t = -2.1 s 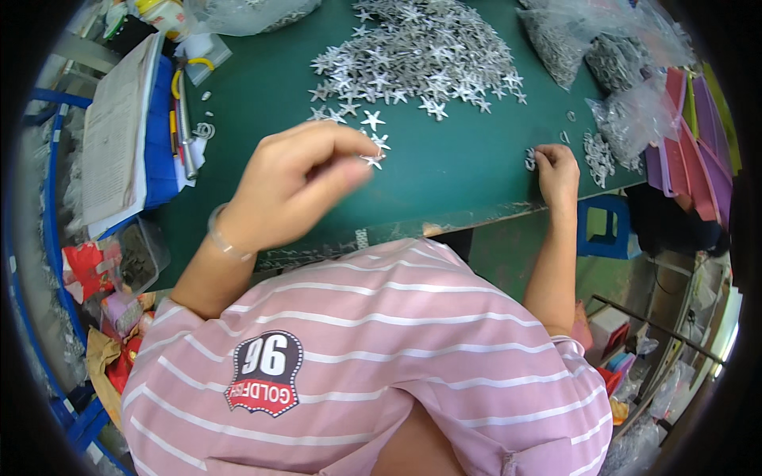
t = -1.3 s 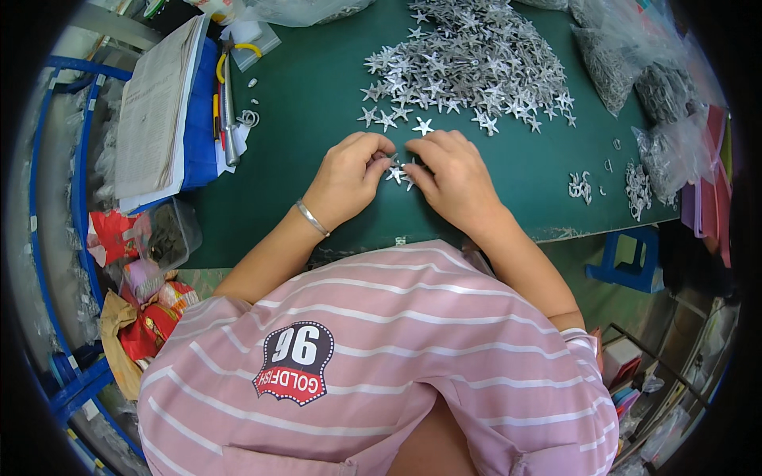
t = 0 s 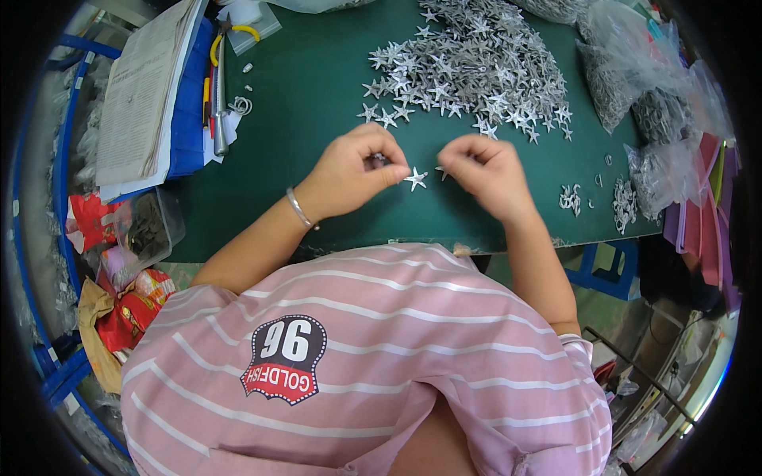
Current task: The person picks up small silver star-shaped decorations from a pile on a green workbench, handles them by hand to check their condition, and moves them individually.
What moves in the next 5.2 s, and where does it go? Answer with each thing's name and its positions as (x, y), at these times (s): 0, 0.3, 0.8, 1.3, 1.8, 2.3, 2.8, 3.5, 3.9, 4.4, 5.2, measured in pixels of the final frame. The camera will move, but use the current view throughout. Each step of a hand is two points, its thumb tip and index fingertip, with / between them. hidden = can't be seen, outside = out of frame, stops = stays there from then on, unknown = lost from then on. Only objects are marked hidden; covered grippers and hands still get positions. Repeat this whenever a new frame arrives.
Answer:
silver star decoration: (416, 178) (428, 176) (449, 165) hidden hidden hidden hidden hidden hidden hidden hidden
silver star decoration: (387, 118) (387, 118) (387, 118) (387, 120) (385, 153) (392, 170) (394, 180) hidden hidden hidden hidden
silver star decoration: (402, 112) (402, 112) (402, 112) (402, 112) (402, 112) (402, 112) (402, 112) (361, 147) (321, 143) hidden hidden
silver star decoration: hidden hidden hidden hidden (421, 138) (431, 140) (475, 130) hidden hidden hidden hidden
left hand: (397, 170)/(397, 165) (407, 167)/(406, 153) (367, 120)/(371, 125) (390, 132)/(386, 114) (375, 158)/(376, 148) (377, 157)/(378, 153) (396, 173)/(394, 169) (371, 152)/(362, 137) (353, 119)/(349, 112) (375, 144)/(377, 128) (377, 155)/(371, 145)
right hand: (443, 162)/(443, 159) (440, 178)/(440, 174) (450, 169)/(456, 159) (478, 145)/(475, 142) (433, 141)/(432, 144) (448, 140)/(445, 134) (475, 123)/(466, 123) (423, 144)/(423, 137) (416, 138)/(420, 133) (442, 145)/(414, 126) (439, 157)/(439, 150)

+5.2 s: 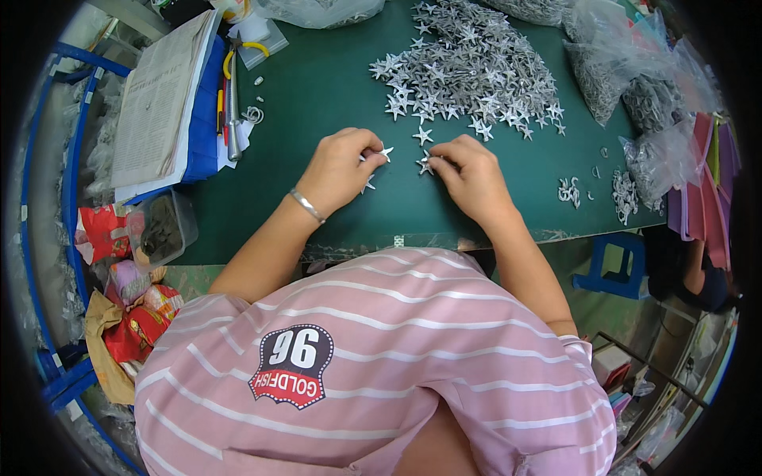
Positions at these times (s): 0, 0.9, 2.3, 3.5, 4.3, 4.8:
silver star decoration: (423, 136) (423, 136) (370, 185) (389, 167) hidden hidden
left hand: (381, 158)/(375, 150) (419, 173)/(424, 155) (359, 171)/(354, 160) (369, 131)/(396, 152) (375, 24)/(372, 10) (399, 162)/(401, 146)
right hand: (439, 158)/(439, 151) (451, 166)/(455, 160) (426, 145)/(433, 136) (403, 150)/(409, 141) (465, 170)/(453, 155) (431, 167)/(436, 150)

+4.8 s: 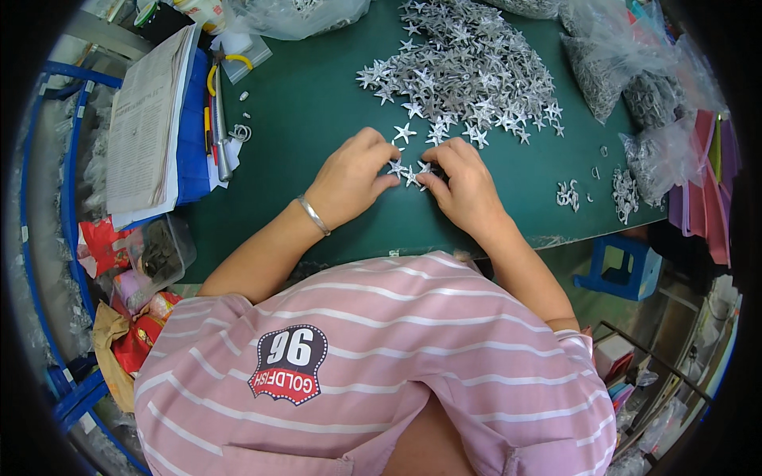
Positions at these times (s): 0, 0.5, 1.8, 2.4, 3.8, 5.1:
silver star decoration: (411, 176) (411, 176) hidden hidden (401, 167) (372, 132)
left hand: (391, 174)/(392, 159) (374, 183)/(377, 178) (406, 185)/(403, 177) (402, 169)/(404, 176) (385, 171)/(381, 166) (380, 109)/(379, 118)
right hand: (425, 178)/(429, 160) (434, 162)/(443, 159) (436, 198)/(428, 190) (442, 149)/(443, 144) (444, 155)/(444, 149) (425, 149)/(441, 137)

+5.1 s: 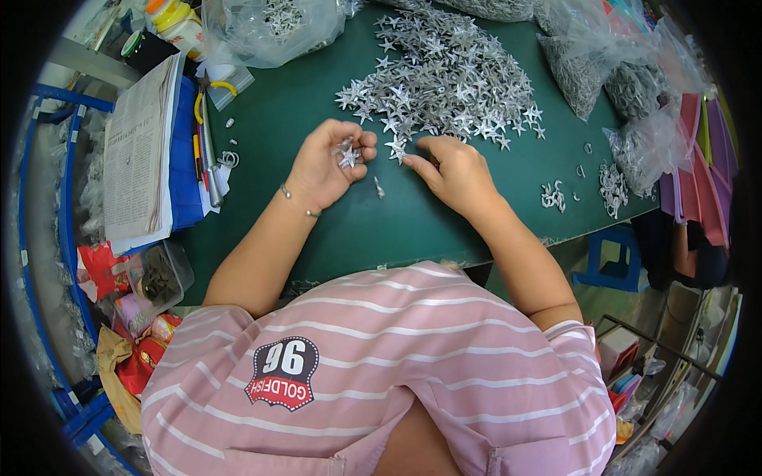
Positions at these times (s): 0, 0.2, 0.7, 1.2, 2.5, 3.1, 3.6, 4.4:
silver star decoration: (396, 148) (396, 148) (396, 148) (396, 148) (444, 166) hidden hidden hidden
left hand: (360, 128)/(359, 136) (383, 127)/(377, 128) (375, 140)/(370, 135) (382, 140)/(379, 133) (395, 133)/(387, 121) (380, 162)/(378, 151) (374, 142)/(368, 150) (405, 188)/(396, 176)
right hand: (407, 164)/(422, 149) (401, 170)/(413, 158) (408, 149)/(415, 148) (425, 159)/(425, 152) (444, 154)/(448, 150) (427, 166)/(429, 148) (428, 199)/(427, 187) (462, 167)/(460, 168)

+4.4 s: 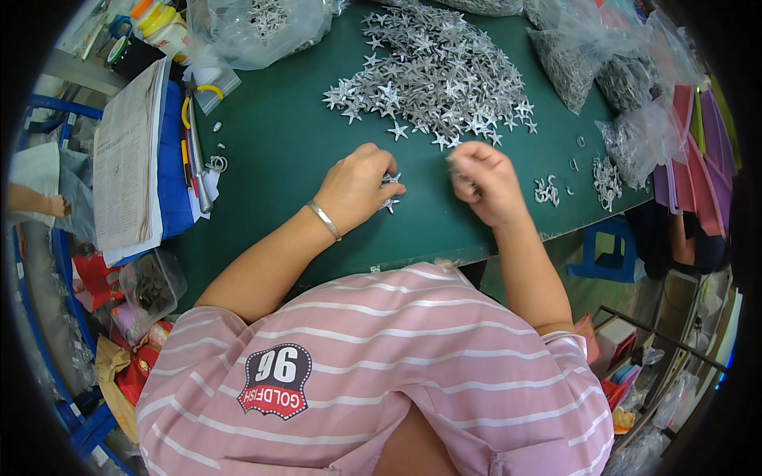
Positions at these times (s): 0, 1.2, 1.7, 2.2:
silver star decoration: (392, 180) (332, 165) hidden hidden
silver star decoration: (441, 140) (427, 142) (412, 170) (421, 169)
left hand: (396, 187)/(386, 175) (337, 145)/(348, 157) (387, 210)/(384, 191) (354, 164)/(353, 159)
right hand: (453, 164)/(451, 165) (432, 154)/(437, 142) (427, 177)/(427, 168) (427, 173)/(427, 170)

